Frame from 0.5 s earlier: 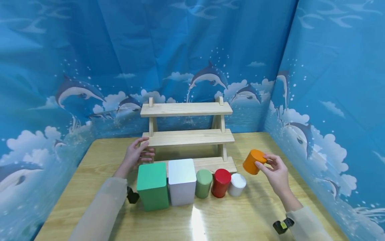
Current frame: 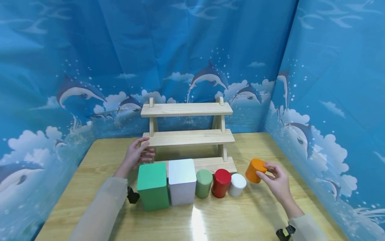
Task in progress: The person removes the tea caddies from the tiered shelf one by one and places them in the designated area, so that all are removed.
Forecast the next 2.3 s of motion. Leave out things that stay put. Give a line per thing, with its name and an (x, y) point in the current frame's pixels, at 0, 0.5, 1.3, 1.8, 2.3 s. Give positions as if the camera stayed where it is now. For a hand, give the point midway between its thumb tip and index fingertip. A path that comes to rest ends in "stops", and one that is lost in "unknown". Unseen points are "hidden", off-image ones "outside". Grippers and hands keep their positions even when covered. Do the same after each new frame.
orange cylindrical tea caddy: (256, 171) (254, 178) (251, 183) stops
right hand: (261, 170) (258, 177) (256, 183) (256, 174) (254, 166)

